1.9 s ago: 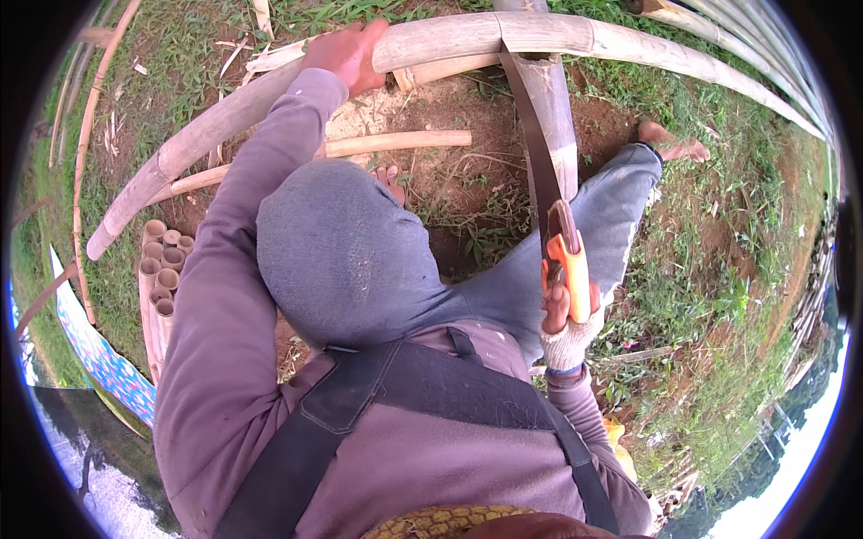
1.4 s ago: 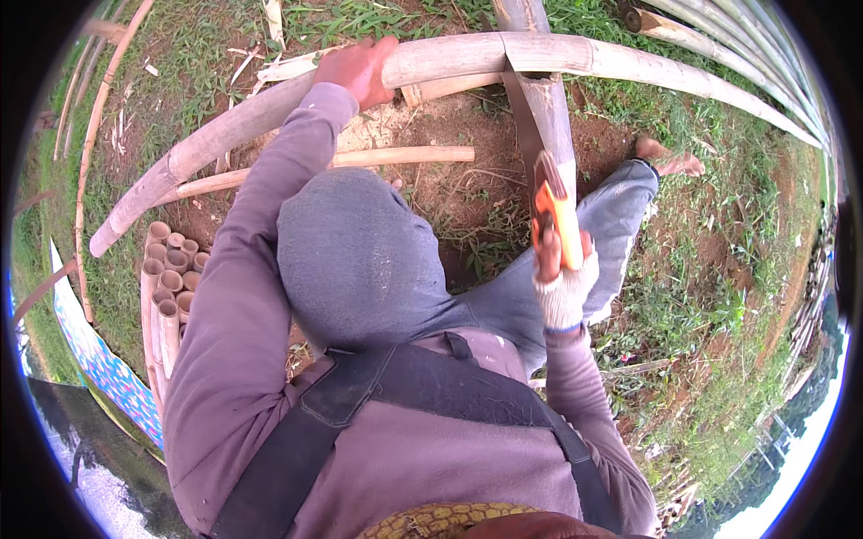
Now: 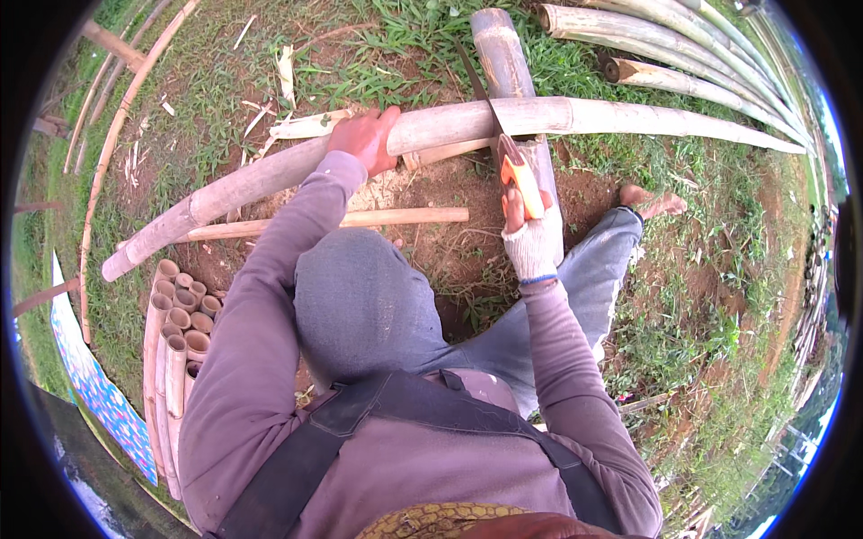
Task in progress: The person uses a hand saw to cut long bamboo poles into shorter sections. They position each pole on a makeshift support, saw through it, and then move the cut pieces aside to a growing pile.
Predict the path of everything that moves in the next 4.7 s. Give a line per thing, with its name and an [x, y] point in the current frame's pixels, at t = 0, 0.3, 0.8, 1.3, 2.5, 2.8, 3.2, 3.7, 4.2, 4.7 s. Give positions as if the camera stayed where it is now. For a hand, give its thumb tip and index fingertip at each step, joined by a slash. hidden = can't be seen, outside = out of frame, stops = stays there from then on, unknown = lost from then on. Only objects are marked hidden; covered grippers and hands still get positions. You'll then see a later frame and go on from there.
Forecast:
hand saw with orange handle: [504, 139] [486, 117] [491, 137] [481, 121] [477, 129] [495, 225] [489, 209] [491, 217] [485, 197] [474, 197]
short thick bamboo section: [276, 172] [274, 172] [272, 171] [272, 168] [280, 173] [279, 177] [280, 176] [280, 173] [276, 177] [285, 189]
long thick bamboo pole: [667, 121] [661, 115] [651, 117] [647, 120] [636, 118] [609, 112] [604, 111] [594, 110] [572, 112] [645, 123]
left hand: [390, 159]/[394, 114] [381, 162]/[383, 116] [382, 159]/[380, 115] [379, 159]/[380, 111] [380, 161]/[380, 115] [374, 164]/[373, 116] [371, 164]/[371, 121] [373, 163]/[371, 119] [371, 166]/[370, 121] [372, 183]/[376, 132]
right hand: [514, 196]/[519, 193] [494, 165]/[509, 154] [510, 178]/[528, 159] [498, 156]/[514, 140] [495, 167]/[513, 149] [512, 265]/[531, 239] [506, 256]/[531, 229] [505, 265]/[528, 239] [498, 245]/[518, 220] [484, 241]/[512, 208]

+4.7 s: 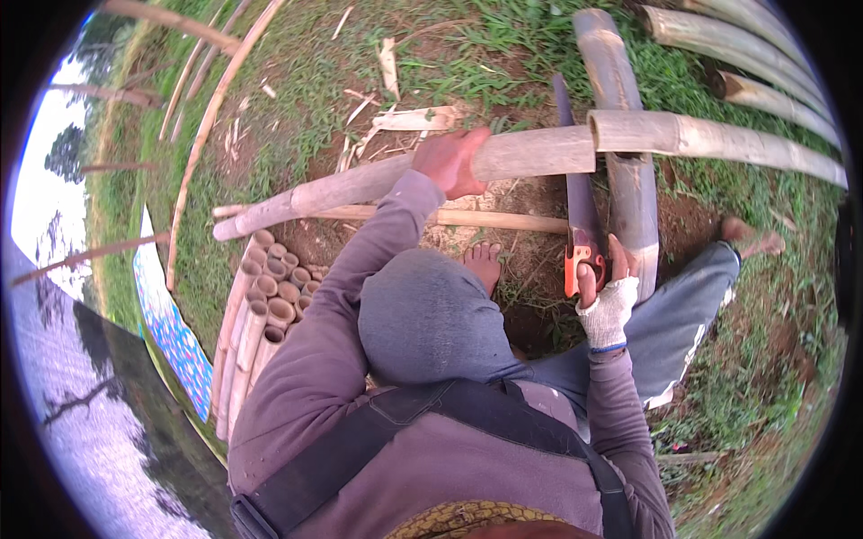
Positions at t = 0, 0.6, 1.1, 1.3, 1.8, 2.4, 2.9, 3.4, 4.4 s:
hand saw with orange handle: [581, 213] [598, 276] [598, 276] [598, 276] [598, 276] [598, 276] [598, 276] [598, 276] [565, 208]
short thick bamboo section: [391, 178] [313, 249] [301, 235] [249, 280] [288, 420] [326, 402] [310, 416] [299, 431] [355, 363]
left hand: [480, 185]/[488, 133] [325, 217]/[335, 219] [304, 212]/[318, 196] [224, 281]/[232, 259] [267, 418]/[279, 412] [327, 386]/[326, 414] [409, 331]/[394, 308] [397, 342]/[383, 331] [458, 164]/[462, 148]
right hand: [582, 265]/[616, 236] [594, 220]/[633, 167] [646, 140]/[617, 127] [570, 81]/[547, 81] [539, 116]/[551, 107] [622, 214]/[616, 194] [591, 247]/[591, 233] [584, 260]/[590, 247] [560, 275]/[570, 266]

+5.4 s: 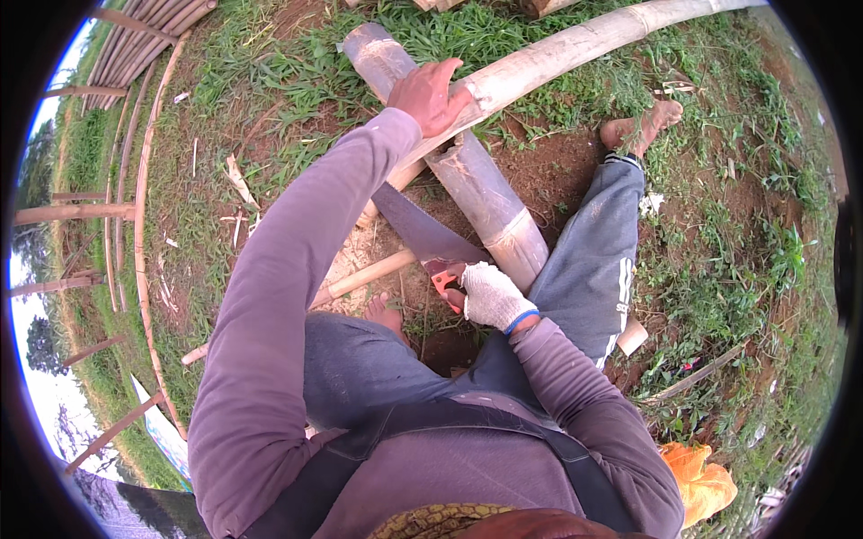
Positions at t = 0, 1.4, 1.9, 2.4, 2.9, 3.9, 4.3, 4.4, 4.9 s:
hand saw with orange handle: [429, 237] [416, 242] [426, 238] [429, 240] [437, 220] [439, 233] stops
long thick bamboo pole: [614, 30] [396, 114] [374, 166] [373, 170] [373, 170] [373, 170] [373, 170] [373, 170] [380, 170]
thin split bamboo strip: [334, 290] [334, 290] [334, 290] [286, 312] [284, 314] [259, 332] [240, 331] [242, 335] [235, 309]
left hand: [467, 97]/[455, 63] [191, 362]/[172, 340] [242, 330]/[217, 324] [353, 297]/[341, 279] [324, 296]/[324, 283] [246, 322]/[258, 344] [227, 333]/[241, 328] [233, 342]/[243, 327] [253, 295]/[273, 272]
right hand: [446, 296]/[464, 285] [464, 284]/[472, 267] [469, 285]/[484, 272] [463, 311]/[481, 293] [455, 276]/[475, 261] [381, 268]/[384, 258] [331, 245]/[331, 228] [336, 251]/[335, 233] [363, 254]/[374, 235]

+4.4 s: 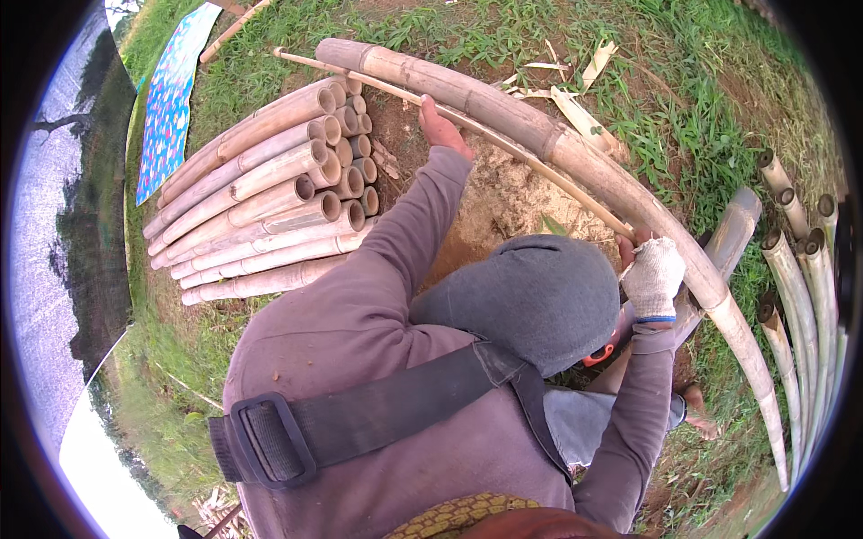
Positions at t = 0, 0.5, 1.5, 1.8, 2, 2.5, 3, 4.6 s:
hand saw with orange handle: [626, 319] [626, 319] [626, 319] [626, 319] [626, 319] [626, 319] [626, 319] [701, 379]
long thick bamboo pole: [607, 177] [620, 196] [588, 156] [595, 162] [595, 162] [595, 162] [679, 249] [677, 249]
thin split bamboo strip: [472, 124] [522, 121] [495, 123] [501, 126] [503, 126] [538, 132] [573, 152] [571, 135]
left hand: [423, 96]/[432, 96] [506, 117]/[521, 125] [437, 85]/[460, 87] [418, 100]/[443, 103] [444, 83]/[441, 90] [559, 158]/[546, 118] [647, 236]/[672, 220] [642, 221]/[668, 206]
right hand: [624, 241]/[637, 235] [645, 285]/[658, 290] [664, 312]/[678, 309] [672, 308]/[687, 302] [679, 313]/[695, 302] [685, 280]/[703, 263] [677, 277]/[698, 273] [663, 399]/[666, 392]

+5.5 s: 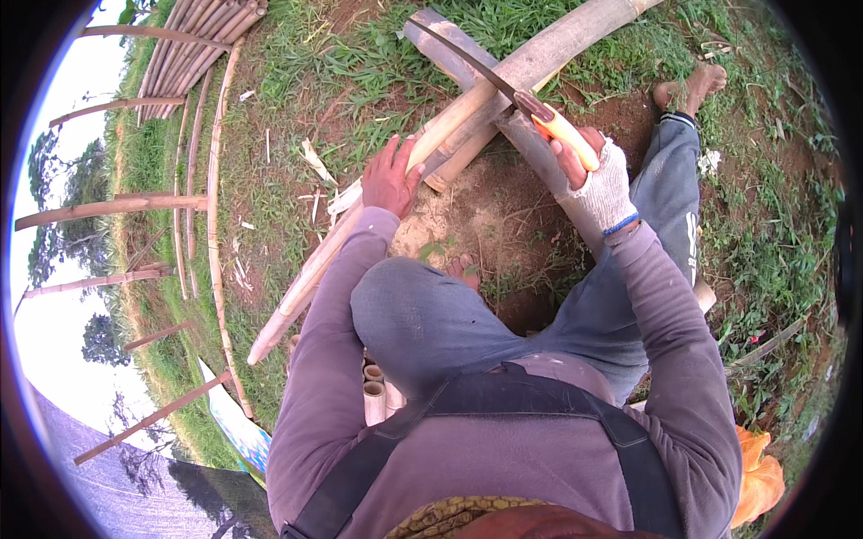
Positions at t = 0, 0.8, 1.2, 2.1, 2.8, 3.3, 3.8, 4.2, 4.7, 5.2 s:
hand saw with orange handle: [520, 100] [511, 101] [489, 116] [513, 174] [465, 102] [479, 120] [504, 167] [545, 237] [523, 197] [503, 163]
long thick bamboo pole: [465, 119] [443, 134] [439, 143] [428, 153] stops
thin split bamboo strip: [355, 213] [402, 257] stops
left hand: [420, 167]/[410, 137] [419, 172]/[394, 139] [407, 203]/[390, 155] [405, 205]/[386, 168] stops
right hand: [555, 145]/[560, 138] [555, 144]/[566, 129] [533, 162]/[543, 132] [557, 233]/[567, 200] [499, 140]/[511, 113] [516, 160]/[526, 136] [551, 214]/[553, 189] [583, 300]/[597, 258] [567, 258]/[580, 222] [540, 208]/[550, 178]

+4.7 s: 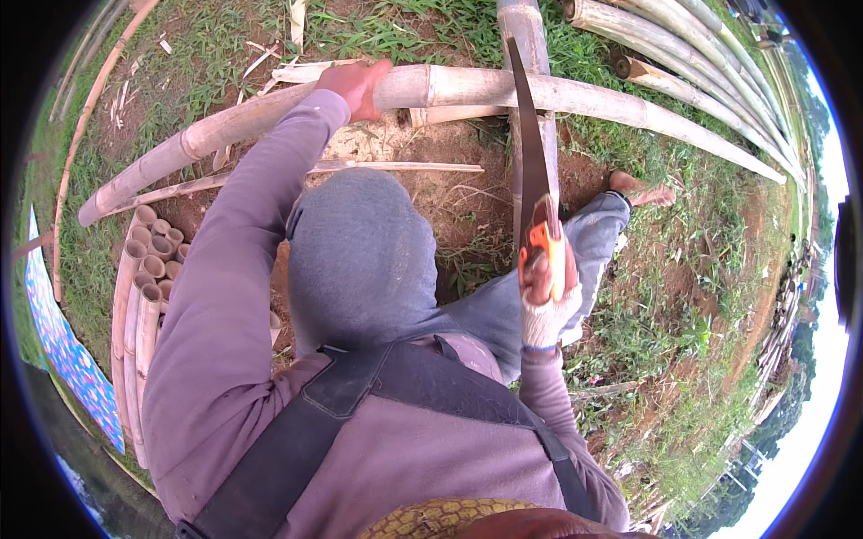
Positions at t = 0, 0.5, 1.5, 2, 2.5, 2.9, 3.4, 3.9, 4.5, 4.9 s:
hand saw with orange handle: [537, 189] [538, 153] [537, 87] [538, 93] [536, 90] [550, 156] [539, 95] [535, 76] [536, 84] [537, 99]
right hand: [545, 256]/[555, 233] [550, 207]/[555, 188] [548, 131]/[554, 122] [549, 138]/[561, 129] [556, 129]/[560, 131] [564, 219]/[569, 222] [554, 146]/[558, 152] [548, 106]/[549, 118] [547, 130]/[554, 140] [547, 152]/[550, 158]

